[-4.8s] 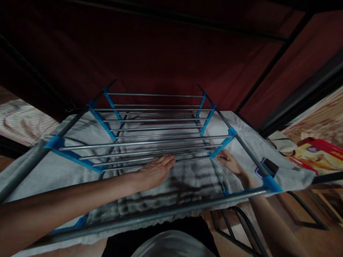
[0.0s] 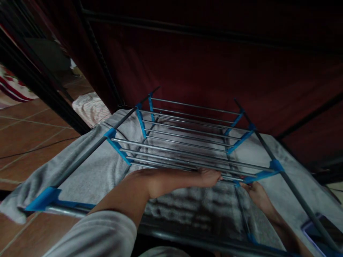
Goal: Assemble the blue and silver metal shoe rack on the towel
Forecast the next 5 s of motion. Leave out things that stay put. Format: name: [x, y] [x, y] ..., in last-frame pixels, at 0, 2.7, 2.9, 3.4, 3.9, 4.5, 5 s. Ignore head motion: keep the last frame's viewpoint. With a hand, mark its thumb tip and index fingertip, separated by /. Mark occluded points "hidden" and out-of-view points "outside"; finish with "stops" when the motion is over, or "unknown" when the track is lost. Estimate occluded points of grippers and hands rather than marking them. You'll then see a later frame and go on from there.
left hand: [223, 180]/[220, 179] [129, 164]/[131, 159] [133, 164]/[133, 161] [135, 163]/[133, 162] [128, 148]/[131, 146] unknown
right hand: [242, 184]/[240, 183] [242, 185]/[240, 182] [241, 185]/[240, 182] [239, 184]/[238, 182] [287, 153]/[282, 151] [172, 137]/[172, 135] [153, 126]/[153, 126]

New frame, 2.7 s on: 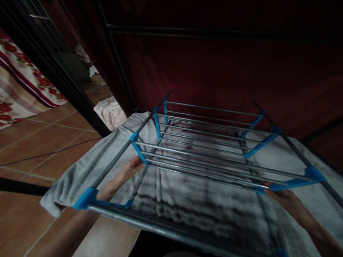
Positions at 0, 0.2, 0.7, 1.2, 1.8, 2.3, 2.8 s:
left hand: [147, 166]/[148, 160] [151, 166]/[149, 163] [152, 164]/[149, 164] [146, 150]/[147, 148] unknown
right hand: [266, 191]/[262, 188] [265, 191]/[263, 188] [262, 190]/[260, 188] [325, 158]/[317, 155] [186, 140]/[186, 137] [166, 129]/[166, 128] [164, 136]/[160, 135]

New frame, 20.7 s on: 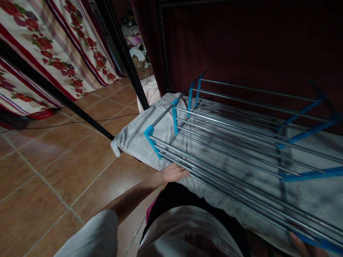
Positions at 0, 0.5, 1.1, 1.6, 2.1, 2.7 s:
blue and silver metal shoe rack: [228, 139] [228, 140] [227, 135] [225, 133] [225, 133] [229, 136]
left hand: [188, 177]/[185, 174] [187, 177]/[184, 174] [187, 175]/[185, 173] [186, 172]/[184, 172] [187, 172]/[186, 170] [162, 165]/[163, 161]

